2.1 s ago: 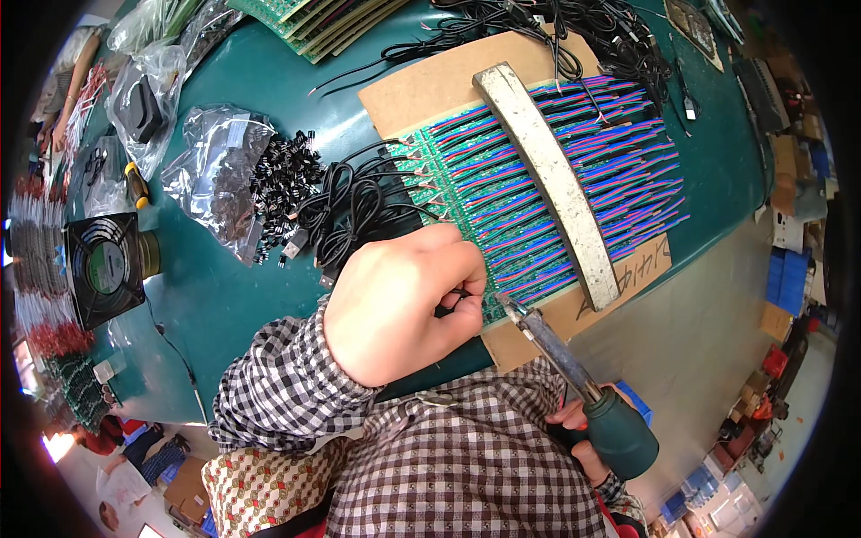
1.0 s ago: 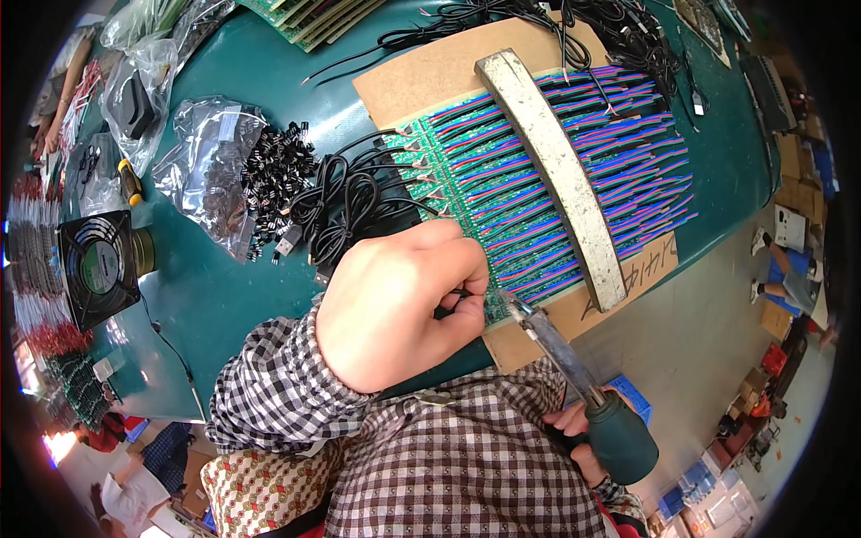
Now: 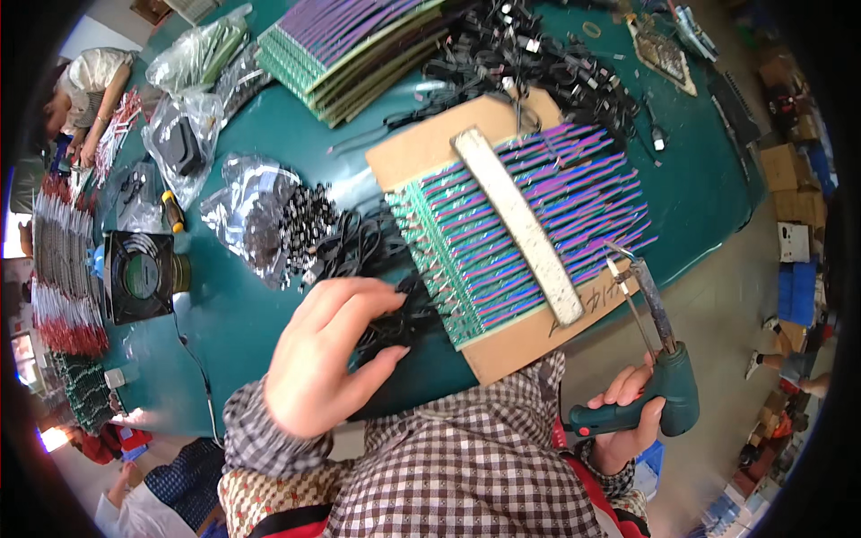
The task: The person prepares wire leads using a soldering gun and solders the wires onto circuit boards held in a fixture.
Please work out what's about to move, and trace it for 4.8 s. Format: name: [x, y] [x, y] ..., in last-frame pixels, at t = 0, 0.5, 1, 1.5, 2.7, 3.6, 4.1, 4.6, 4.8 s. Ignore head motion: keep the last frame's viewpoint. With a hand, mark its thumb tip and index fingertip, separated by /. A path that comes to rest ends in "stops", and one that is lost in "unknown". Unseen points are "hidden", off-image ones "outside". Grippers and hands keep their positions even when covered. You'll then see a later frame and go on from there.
green soldering gun: [670, 377] [704, 323] [714, 301] [717, 332] [650, 293] [653, 320] [644, 337] [643, 349] [640, 373]
black USB cable: hidden [524, 128] [523, 90] [521, 14] [539, 356] [545, 357] [530, 378] [405, 362] [432, 347]
left hand: [397, 342]/[401, 297] [505, 123]/[525, 110] [545, 91]/[548, 83] outside [540, 365]/[529, 357] [541, 366]/[537, 356] [527, 387]/[527, 372] [443, 358]/[446, 352] [450, 346]/[448, 339]
right hand: [666, 401]/[647, 345] [705, 338]/[681, 299] [715, 318]/[691, 275] [713, 346]/[698, 303] [568, 347]/[590, 307] [571, 352]/[595, 328] [564, 377]/[589, 348] [579, 390]/[601, 322] [606, 413]/[605, 346]

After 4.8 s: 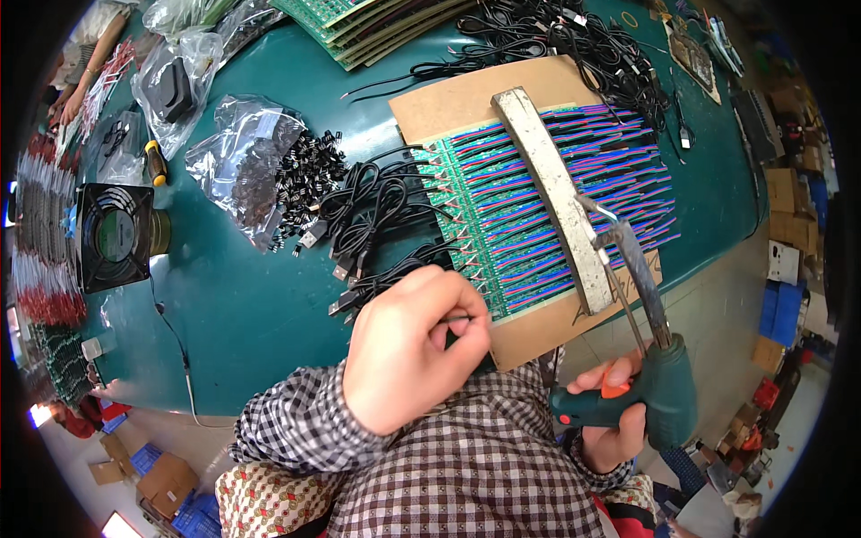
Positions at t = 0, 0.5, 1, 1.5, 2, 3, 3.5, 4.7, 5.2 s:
green soldering gun: [666, 371] [631, 414] [609, 421] [604, 417] [610, 422] [609, 424] [603, 424] [712, 322] [722, 322]
black USB cable: [452, 325] [453, 312] [456, 313] [456, 314] [454, 315] [451, 319] hidden [406, 312] [403, 330]
left hand: [472, 324]/[472, 317] [472, 307]/[465, 301] stops
right hand: [631, 409]/[631, 339] [598, 443]/[593, 391] [564, 450]/[567, 427] [564, 447]/[568, 420] [566, 452]/[568, 424] [570, 456]/[571, 420] [563, 454]/[564, 423] [717, 342]/[693, 294] [723, 340]/[706, 293]

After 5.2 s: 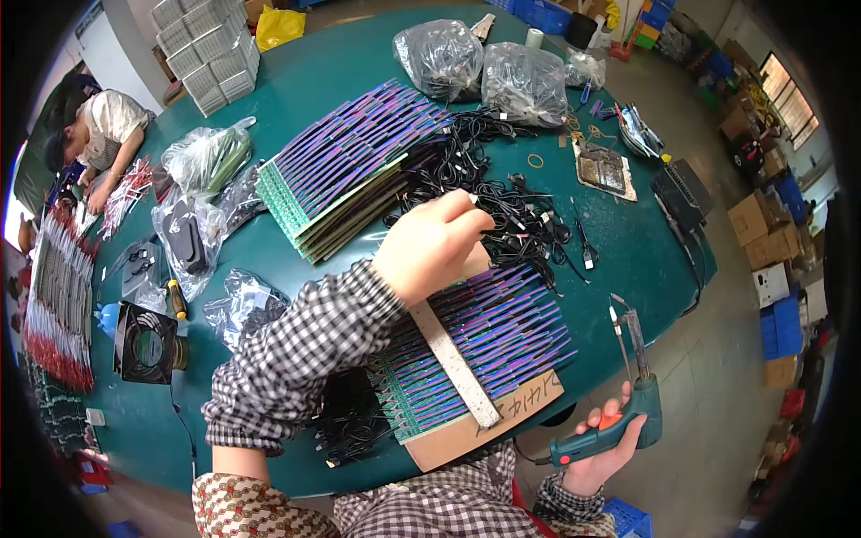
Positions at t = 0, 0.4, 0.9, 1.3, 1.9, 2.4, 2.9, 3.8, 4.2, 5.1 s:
green soldering gun: [644, 401] [608, 384] [546, 401] [543, 420] [532, 417] [537, 423] [539, 423] [556, 470] [550, 495] [527, 508]
black USB cable: [482, 215] [457, 429] [419, 508] [426, 479] [417, 478] [414, 478] [409, 474] [389, 432] stops
left hand: [477, 250]/[489, 234] [467, 432]/[470, 417] [437, 485]/[447, 480] [443, 467]/[434, 463] [444, 465]/[437, 458] [443, 470]/[438, 464] [442, 473]/[439, 464] [401, 433]/[398, 426] stops
right hand: [646, 415]/[624, 382] [527, 426]/[556, 378] [482, 444]/[504, 421] [471, 456]/[489, 430] [474, 451]/[490, 430] [479, 457]/[495, 434] [484, 459]/[504, 430] [532, 498]/[530, 455] [526, 521]/[517, 492] [488, 531]/[499, 507]

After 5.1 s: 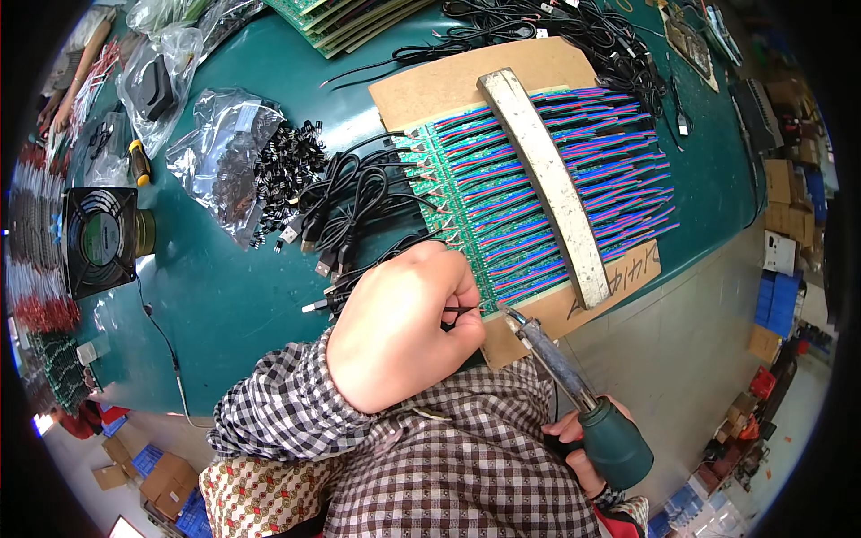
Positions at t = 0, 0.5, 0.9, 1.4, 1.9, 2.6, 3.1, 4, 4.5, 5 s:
green soldering gun: [605, 428] [602, 427] [599, 426] [599, 426] [606, 427] [608, 427] [626, 421] [615, 322] [622, 333] [636, 327]
left hand: [468, 313]/[461, 303] [468, 315]/[461, 304] [468, 315]/[461, 304] [468, 314]/[461, 306] [468, 314]/[461, 305] [464, 317]/[462, 305] [465, 319]/[467, 305] [472, 315]/[474, 305] [468, 320]/[469, 303] [472, 315]/[477, 307]
right hand: [560, 457]/[568, 420] [549, 458]/[563, 410] [548, 459]/[567, 403] [554, 455]/[568, 403] [561, 456]/[565, 423] [570, 456]/[571, 421] [589, 453]/[578, 413] [620, 380]/[568, 278] [624, 396]/[575, 331] [638, 383]/[593, 288]

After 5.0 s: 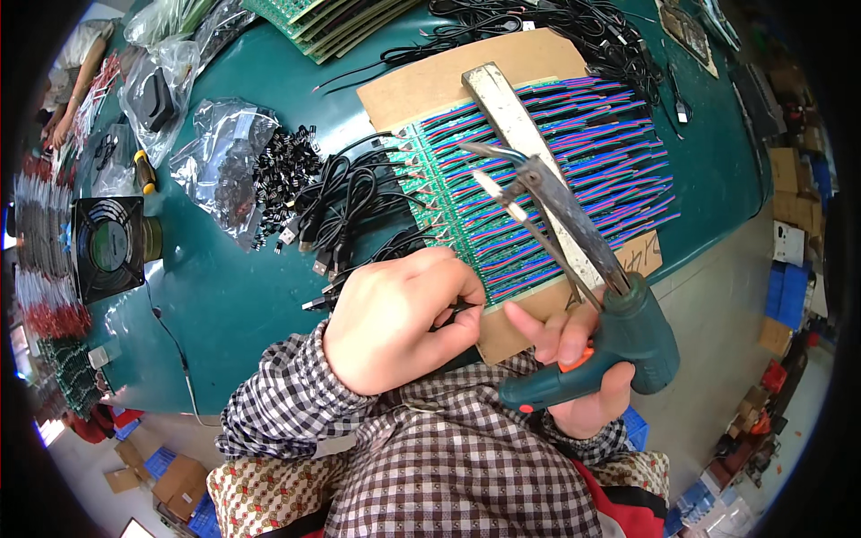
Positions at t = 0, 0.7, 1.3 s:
green soldering gun: [631, 320] [609, 306] [648, 352]
right hand: [634, 377]/[587, 280] [616, 361]/[555, 262] [641, 410]/[611, 303]

